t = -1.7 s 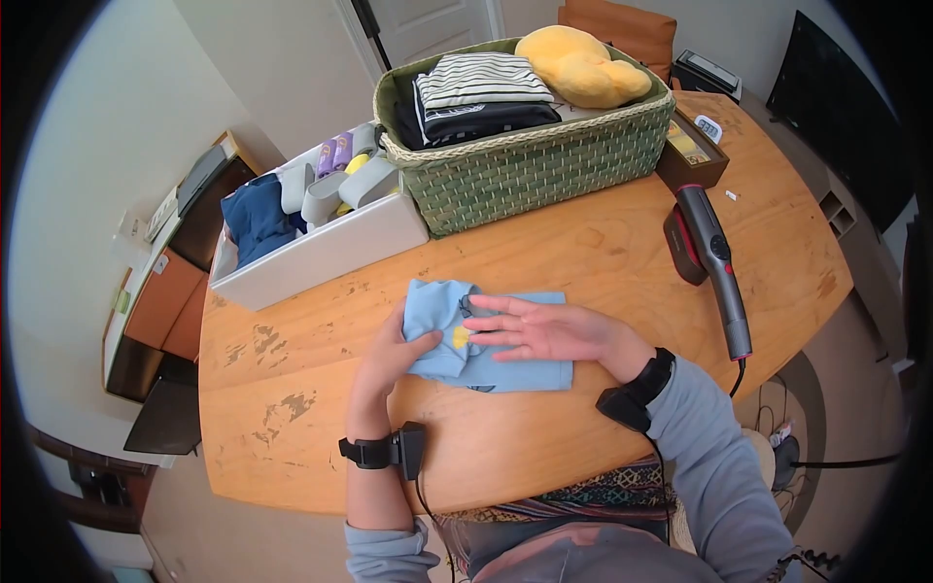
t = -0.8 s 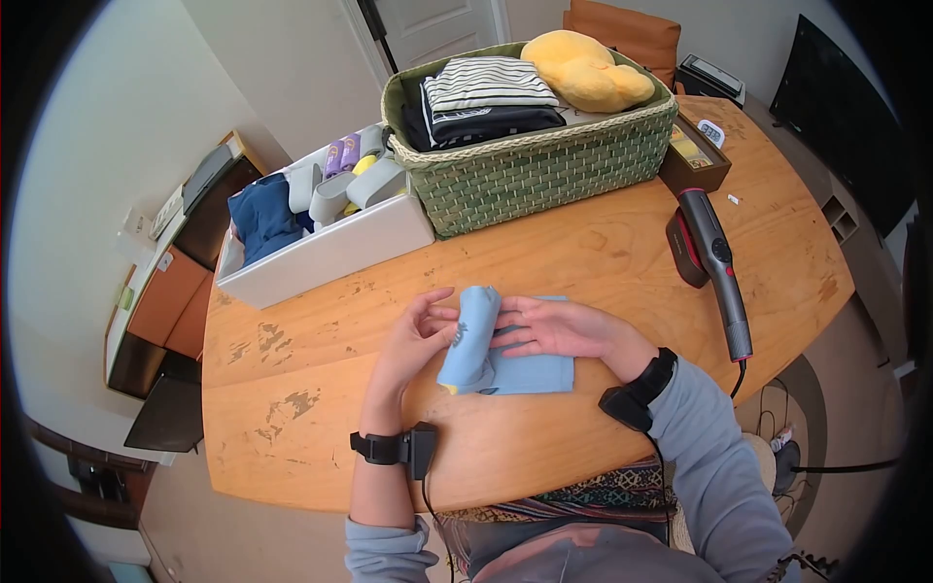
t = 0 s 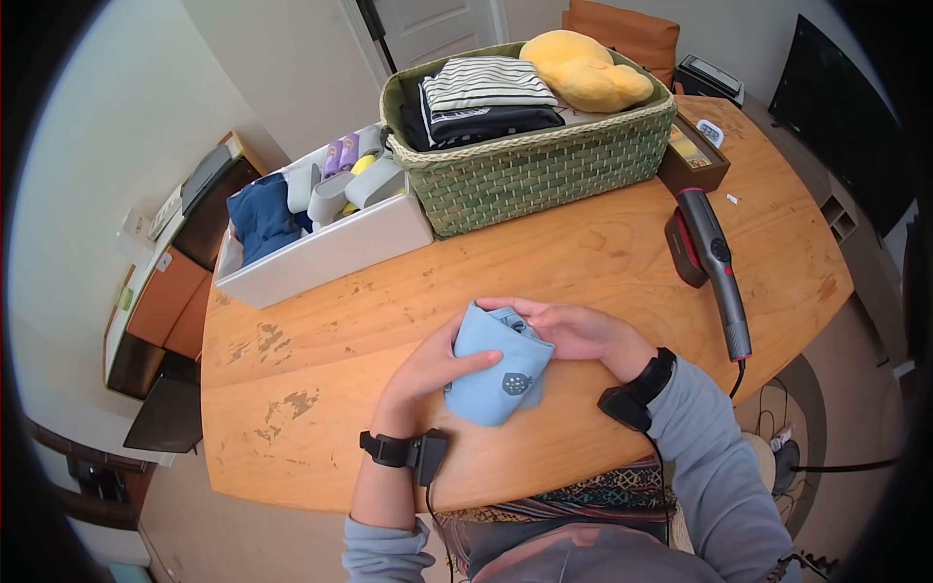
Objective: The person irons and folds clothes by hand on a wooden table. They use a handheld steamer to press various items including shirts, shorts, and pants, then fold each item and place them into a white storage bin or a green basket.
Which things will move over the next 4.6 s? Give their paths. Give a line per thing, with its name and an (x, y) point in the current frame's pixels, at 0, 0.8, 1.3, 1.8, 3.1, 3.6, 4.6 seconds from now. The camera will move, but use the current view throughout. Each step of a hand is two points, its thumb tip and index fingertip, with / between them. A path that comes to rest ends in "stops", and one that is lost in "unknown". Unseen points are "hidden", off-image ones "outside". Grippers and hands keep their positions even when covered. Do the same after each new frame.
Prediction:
light blue printed garment: (497, 363) (473, 329) (477, 340) (490, 346) (494, 351) (494, 353) (501, 369)
left hand: (502, 358)/(496, 316) (456, 306)/(453, 292) (467, 314)/(455, 295) (474, 319)/(473, 307) (463, 311)/(465, 294) (469, 314)/(465, 313) (491, 330)/(485, 322)
right hand: (529, 319)/(481, 308) (525, 302)/(494, 279) (519, 324)/(492, 289) (517, 313)/(500, 284) (511, 343)/(486, 329) (512, 324)/(490, 326) (516, 373)/(483, 339)

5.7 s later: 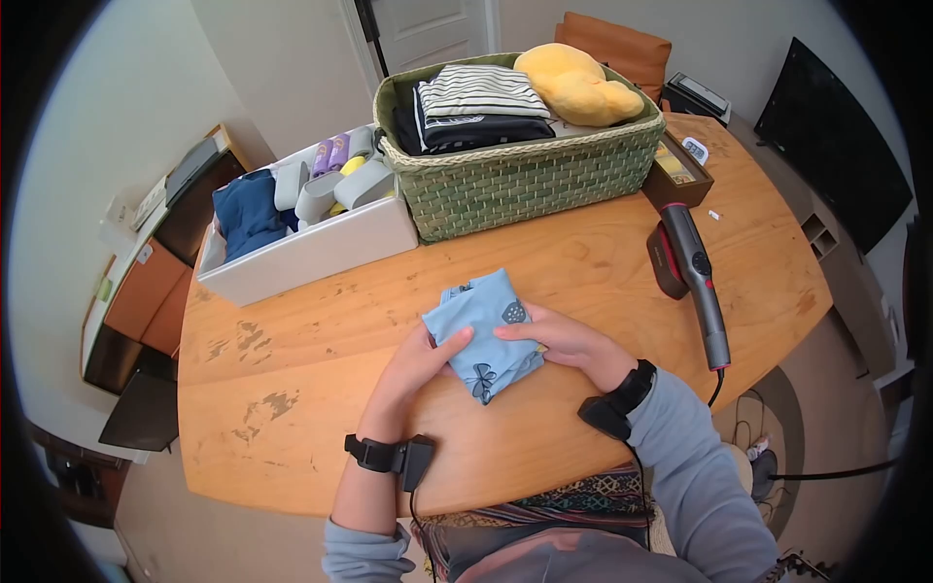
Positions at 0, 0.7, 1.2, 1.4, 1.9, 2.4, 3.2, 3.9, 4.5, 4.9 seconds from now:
light blue printed garment: (484, 335) (478, 341) (475, 348) (477, 350) (435, 328) (383, 304) (325, 321) stops
left hand: (472, 325)/(469, 313) (435, 307)/(459, 318) (440, 310)/(453, 316) (466, 338)/(455, 311) (419, 318)/(407, 290) (398, 317)/(392, 284) (421, 312)/(394, 279) (411, 310)/(394, 281) (427, 323)/(420, 294) (376, 291)/(366, 254)
right hand: (496, 330)/(477, 311) (490, 337)/(476, 312) (539, 358)/(541, 320) (633, 334)/(627, 290) (702, 332)/(719, 276) (699, 330)/(720, 270) (663, 313)/(664, 265) (517, 274)/(493, 276) (528, 276)/(506, 278) (527, 274)/(506, 275)

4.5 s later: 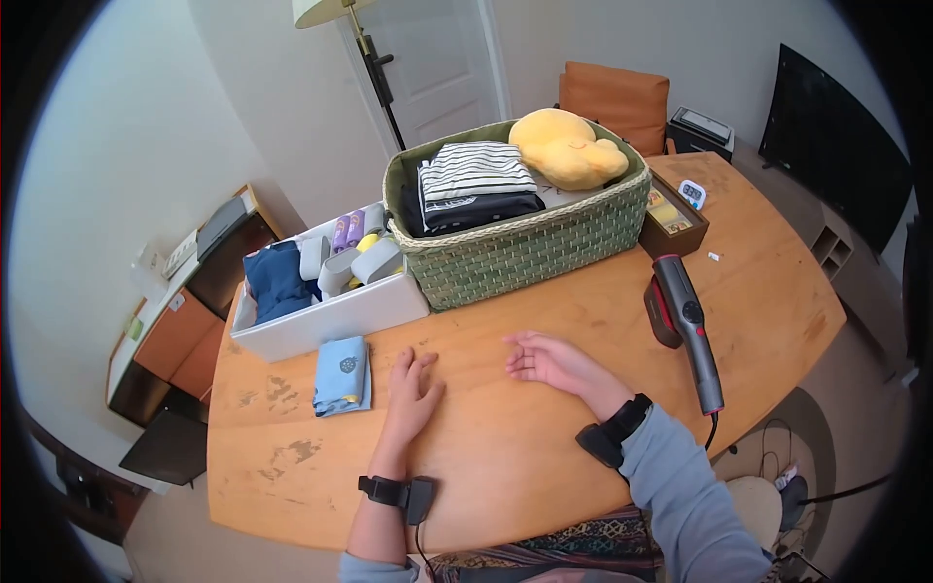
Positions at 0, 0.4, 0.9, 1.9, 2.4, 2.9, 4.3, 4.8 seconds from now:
left hand: (437, 383)/(430, 358) (390, 355)/(380, 323) (342, 322)/(342, 315) (461, 227)/(474, 182) (474, 205)/(475, 164) (442, 202)/(445, 172) (285, 300)/(258, 274) (283, 303)/(256, 271)

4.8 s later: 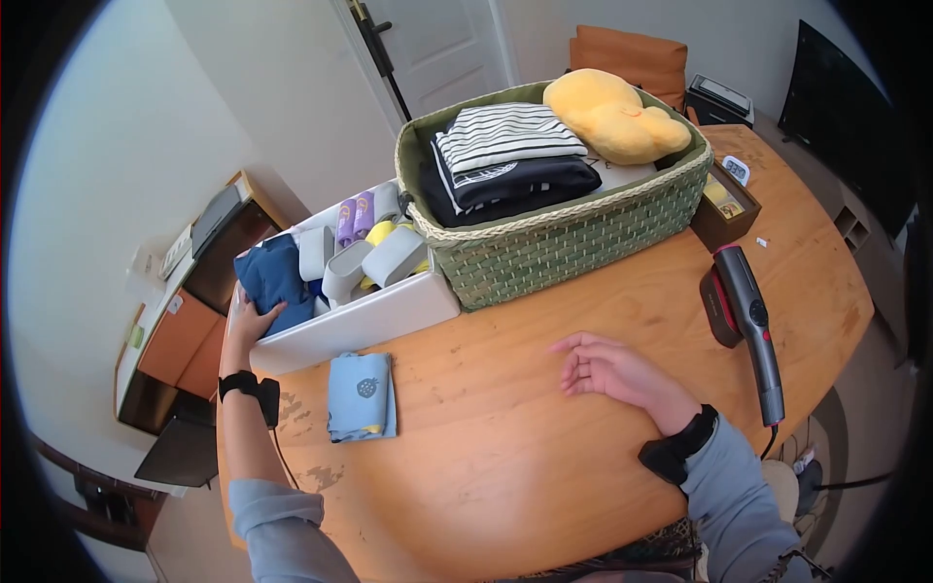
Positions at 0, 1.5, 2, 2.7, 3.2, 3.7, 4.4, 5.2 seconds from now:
dark blue shirt: (274, 283) (274, 283) (274, 283) (274, 283) (274, 283) (275, 283) (313, 313) (577, 384)
left hand: (285, 307)/(250, 272) (282, 308)/(254, 299) (267, 302)/(256, 303) (256, 309)/(254, 304) (264, 301)/(243, 273) (260, 299)/(245, 296) (158, 253)/(174, 209) (588, 444)/(580, 358)
right hand: (579, 348)/(557, 349) (581, 347)/(560, 349) (581, 347)/(560, 349) (581, 347)/(560, 350) (580, 349)/(560, 349) (580, 348)/(560, 349) (580, 352)/(561, 352) (587, 329)/(554, 339)

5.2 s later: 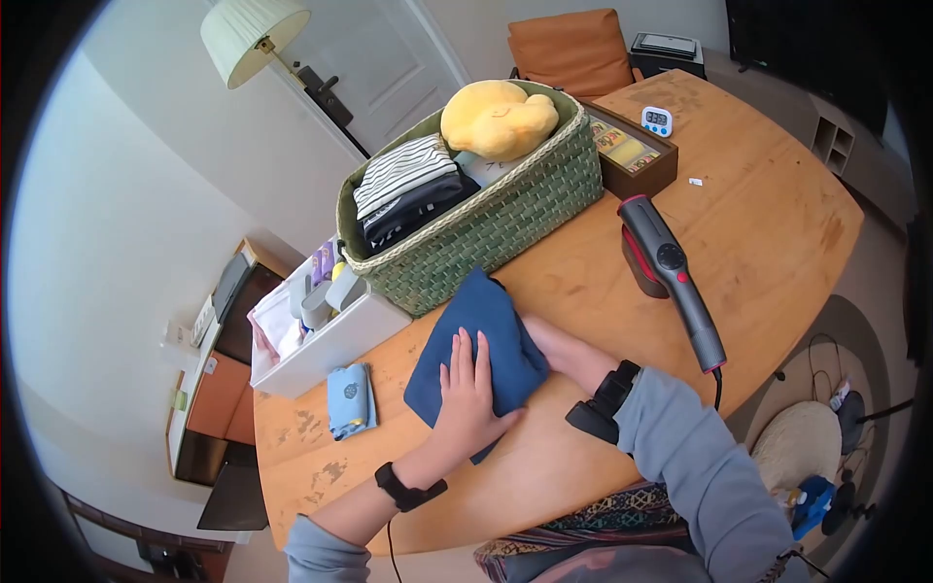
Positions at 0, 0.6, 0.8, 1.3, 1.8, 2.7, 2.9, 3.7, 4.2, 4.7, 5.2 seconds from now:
dark blue shirt: (478, 357) (418, 339) (417, 352) (479, 373) (476, 378) (466, 404) (464, 408) (478, 419) (471, 422) stops
left hand: (516, 410)/(479, 335) (366, 338)/(384, 316) (335, 353)/(354, 336) (398, 362)/(404, 354) (400, 380)/(397, 358) (392, 405)/(399, 382) (394, 405)/(401, 382) (403, 413)/(410, 391) stops
right hand: (497, 311)/(476, 325) (504, 301)/(482, 316) (503, 305)/(485, 318) (509, 294)/(500, 308) (499, 301)/(490, 310) (548, 299)/(532, 294) (541, 358)/(529, 311) (556, 363)/(544, 330) (477, 442)/(467, 408) (448, 428)/(438, 390) (453, 428)/(448, 386)

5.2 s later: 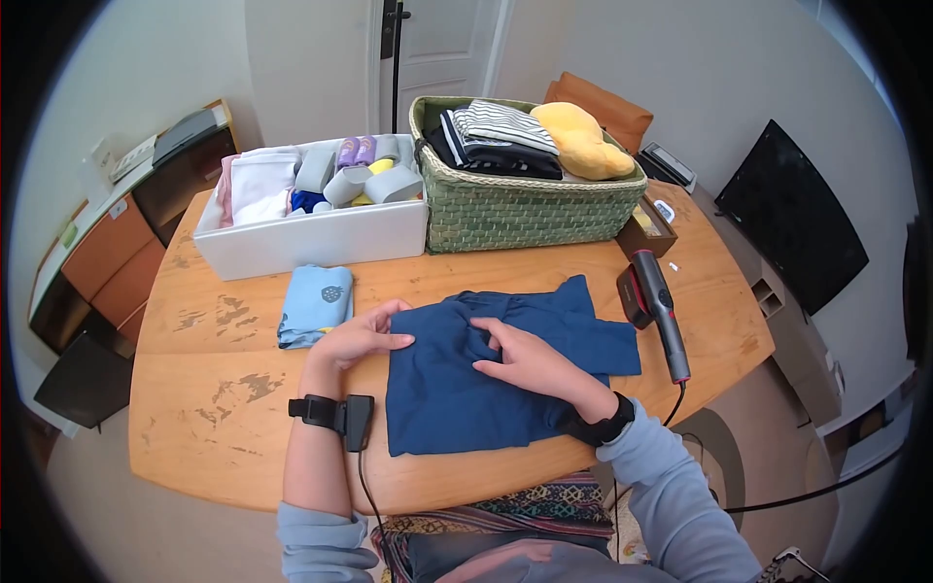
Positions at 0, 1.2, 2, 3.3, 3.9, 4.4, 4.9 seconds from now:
dark blue shirt: (496, 367) (498, 367) (496, 366) (498, 364) (483, 358) (475, 366) (478, 365)
left hand: (414, 340)/(417, 319) (416, 329)/(422, 314) (416, 329)/(422, 316) (418, 328)/(420, 317) (402, 306)/(416, 321) (404, 310)/(421, 324) (416, 314)/(428, 320)
right hand: (478, 367)/(479, 324) (462, 355)/(467, 331) (494, 397)/(487, 370) (464, 393)/(451, 363) (393, 466)/(342, 392) (494, 433)/(469, 392) (554, 410)/(542, 363)

